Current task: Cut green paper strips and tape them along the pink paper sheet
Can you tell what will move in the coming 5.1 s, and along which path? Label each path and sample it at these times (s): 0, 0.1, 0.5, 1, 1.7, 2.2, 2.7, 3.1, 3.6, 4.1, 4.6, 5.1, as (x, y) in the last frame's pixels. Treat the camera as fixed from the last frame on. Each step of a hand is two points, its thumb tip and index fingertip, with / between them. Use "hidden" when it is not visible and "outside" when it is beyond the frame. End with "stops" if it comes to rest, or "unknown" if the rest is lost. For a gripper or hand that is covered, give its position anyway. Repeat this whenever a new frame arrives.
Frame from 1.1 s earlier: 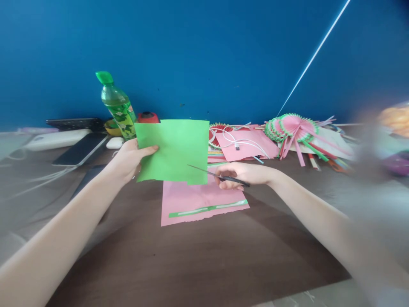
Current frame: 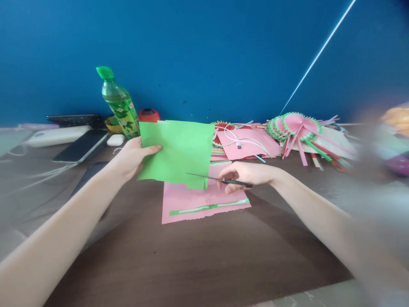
bright green paper sheet: (177, 153) (177, 152) (169, 142) (174, 139) (155, 128) (177, 154) stops
black-handled scissors: (222, 181) (222, 179) (230, 154) (225, 154) (229, 152) stops
small green paper piece: hidden hidden hidden hidden (220, 166) (205, 179) (204, 186) stops
thin tape roll with blue core: hidden hidden hidden hidden hidden hidden (123, 141) (192, 151) (196, 157) (193, 160) (190, 164) (199, 172)
left hand: (166, 148)/(165, 140) (165, 148)/(164, 141) (156, 143)/(154, 133) (160, 142)/(159, 132) (141, 137)/(140, 126) (155, 154)/(154, 147) (138, 151)/(139, 152) (182, 160)/(178, 162) (200, 171)/(198, 173) (202, 172)/(199, 174) (202, 175)/(202, 173) (202, 182)/(209, 178)
right hand: (226, 193)/(222, 190) (225, 192)/(221, 188) (230, 164)/(227, 149) (223, 155)/(220, 157) (215, 162)/(216, 163) (209, 179)/(203, 181) (207, 184)/(203, 186) (214, 165)/(210, 171) (214, 175)/(201, 162) (214, 174)/(203, 163) (211, 176)/(203, 162) (209, 174)/(210, 175)

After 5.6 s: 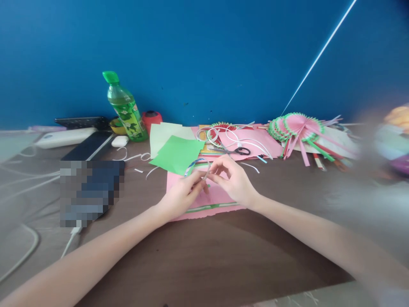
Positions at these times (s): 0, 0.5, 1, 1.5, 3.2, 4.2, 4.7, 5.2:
thin tape roll with blue core: (199, 171) (197, 170) (194, 170) (194, 171) (135, 150) stops
white tape roll with red core: (206, 135) (206, 135) (206, 135) (206, 135) hidden (194, 148) (187, 162) (186, 161)
left hand: (204, 182)/(211, 179) (204, 182)/(207, 189) (203, 183)/(205, 185) (201, 185)/(200, 192) (175, 168)/(179, 159) (185, 156)/(185, 164) (180, 150)/(186, 161) (181, 150)/(186, 160)
right hand: (209, 174)/(211, 174) (210, 174)/(214, 176) (207, 178)/(210, 178) (209, 179)/(208, 183) (196, 135)/(194, 135) (207, 138)/(200, 135) (195, 168)/(190, 154) (195, 167)/(192, 153)

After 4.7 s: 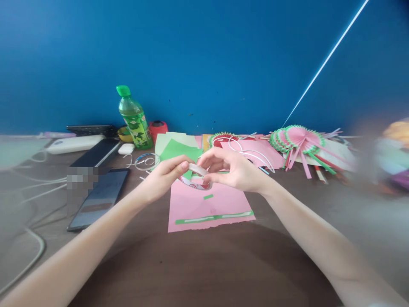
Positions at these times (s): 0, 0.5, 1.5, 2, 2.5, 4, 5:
white tape roll with red core: (196, 175) (195, 175) (194, 173) (196, 179) (198, 185) (194, 183) (196, 188)
left hand: (190, 164)/(194, 173) (191, 164)/(194, 173) (190, 160)/(194, 170) (194, 166)/(195, 176) (194, 165)/(196, 171) (192, 173)/(193, 177) (192, 173)/(191, 181)
right hand: (204, 182)/(199, 168) (204, 181)/(202, 168) (203, 176)/(195, 165) (203, 180)/(208, 174) (203, 175)/(208, 173) (199, 171)/(197, 171) (201, 175)/(202, 184)

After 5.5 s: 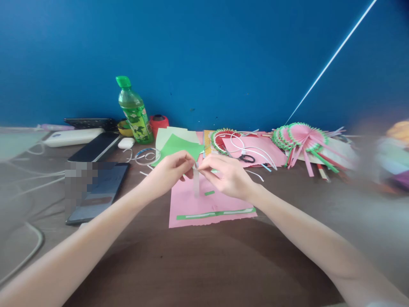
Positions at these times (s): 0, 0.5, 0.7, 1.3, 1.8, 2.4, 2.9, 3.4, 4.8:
white tape roll with red core: (196, 181) (193, 179) (194, 179) (194, 176) (195, 174) (196, 173) (191, 164) (191, 167) (184, 162)
left hand: (195, 163)/(195, 170) (201, 170)/(197, 166) (201, 164)/(196, 165) (202, 164)/(198, 159) (201, 167)/(197, 152) (198, 167)/(196, 158) (192, 163)/(186, 152) (190, 161)/(186, 152) (185, 156)/(181, 149)
right hand: (203, 170)/(200, 175) (203, 170)/(201, 174) (203, 168)/(200, 173) (205, 164)/(202, 168) (204, 165)/(202, 167) (202, 170)/(200, 175) (200, 172)/(198, 181) (200, 172)/(200, 177) (193, 181)/(196, 190)

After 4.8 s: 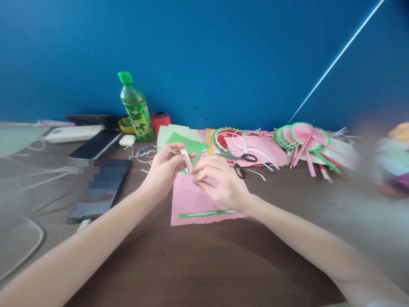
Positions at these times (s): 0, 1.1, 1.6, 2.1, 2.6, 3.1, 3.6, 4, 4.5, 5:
small green paper piece: (211, 192) (211, 192) (211, 192) (211, 192) (211, 192) (207, 194) (204, 196) (191, 202) (191, 201) (190, 198)
white tape roll with red core: (187, 161) (200, 173) (197, 174) (166, 174) (155, 175) stops
long green paper strip: (218, 212) (218, 212) (218, 212) (218, 212) (218, 212) (218, 212) (218, 212) (219, 211) (222, 193) (228, 194)
left hand: (188, 155)/(185, 148) (198, 169)/(208, 150) (198, 174)/(210, 148) (165, 175)/(175, 169) (203, 193)/(212, 190) (206, 185)/(207, 188) (205, 193)/(200, 191) (191, 197)/(188, 198) (191, 197)/(190, 197) (190, 193)/(190, 195)
right hand: (196, 181)/(199, 189) (213, 158)/(217, 159) (223, 163)/(226, 163) (221, 155)/(222, 150) (223, 179)/(217, 171) (211, 213)/(221, 207) (223, 209)/(233, 206) (251, 214)/(260, 216) (250, 197)/(260, 198) (254, 198)/(263, 197)

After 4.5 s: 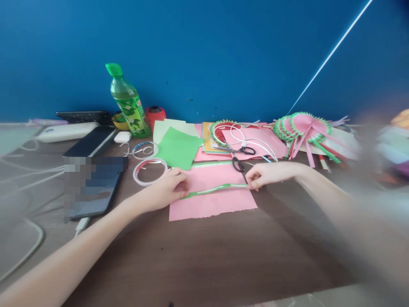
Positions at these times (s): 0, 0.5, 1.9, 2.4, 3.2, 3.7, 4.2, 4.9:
left hand: (187, 193)/(187, 192) (186, 189)/(186, 190) (188, 187)/(186, 188) (185, 186)/(188, 192) (186, 185)/(188, 187) (193, 175)/(190, 181) (183, 178)/(182, 185) (185, 179)/(185, 184)
right hand: (247, 190)/(257, 190) (251, 191)/(260, 189) (247, 183)/(257, 183) (216, 181)/(208, 184) (199, 169)/(191, 173) (197, 167)/(194, 162) (193, 177)/(191, 176) (192, 179)/(192, 182)

